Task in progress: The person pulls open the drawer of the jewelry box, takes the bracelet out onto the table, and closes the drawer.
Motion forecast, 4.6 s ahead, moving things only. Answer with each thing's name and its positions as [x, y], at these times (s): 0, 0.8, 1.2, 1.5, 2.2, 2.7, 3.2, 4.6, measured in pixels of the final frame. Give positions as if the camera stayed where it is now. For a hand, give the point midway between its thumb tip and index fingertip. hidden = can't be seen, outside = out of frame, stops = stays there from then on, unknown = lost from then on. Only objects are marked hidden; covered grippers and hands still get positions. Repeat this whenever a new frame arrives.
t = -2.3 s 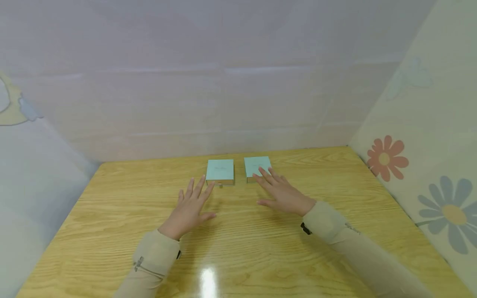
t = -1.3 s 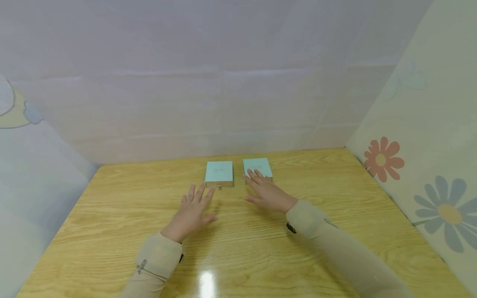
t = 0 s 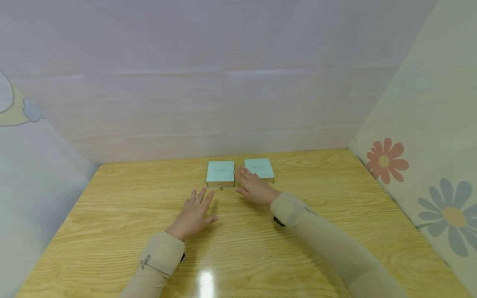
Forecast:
left hand: [220, 206] [215, 202] [215, 201] [215, 200] [215, 196] [216, 194] [217, 194] [221, 190]

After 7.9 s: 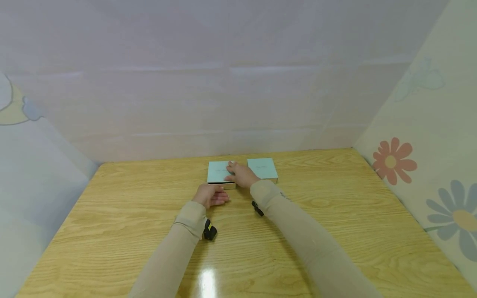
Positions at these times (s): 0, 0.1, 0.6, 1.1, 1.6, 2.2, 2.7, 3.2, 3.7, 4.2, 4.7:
left hand: [229, 190] [229, 190] [229, 191] [228, 192] [229, 193] [229, 194] [229, 196] [229, 197] stops

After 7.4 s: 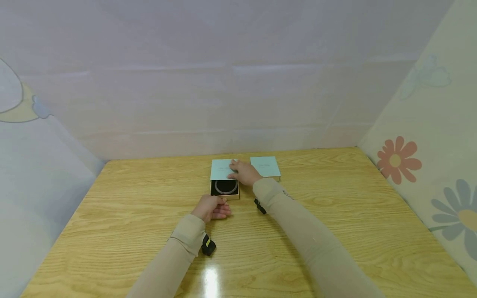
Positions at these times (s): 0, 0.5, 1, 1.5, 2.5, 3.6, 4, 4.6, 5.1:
left hand: [233, 204] [232, 206] [233, 208] [232, 209] [228, 208] [238, 198] [240, 197] [240, 197] [235, 197]

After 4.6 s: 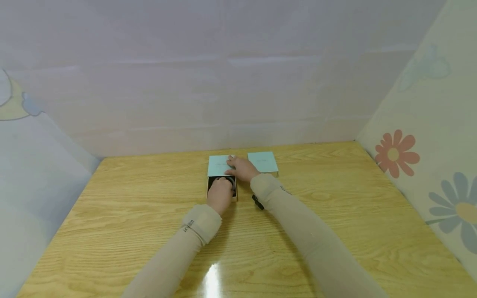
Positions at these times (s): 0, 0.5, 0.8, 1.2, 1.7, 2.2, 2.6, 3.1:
pale pink bangle bracelet: [226, 184] [225, 183] [225, 183] [223, 183] [218, 180] [214, 181] stops
left hand: [238, 193] [233, 193] [230, 193] [227, 191] [220, 184] [214, 180] [211, 180] [208, 181]

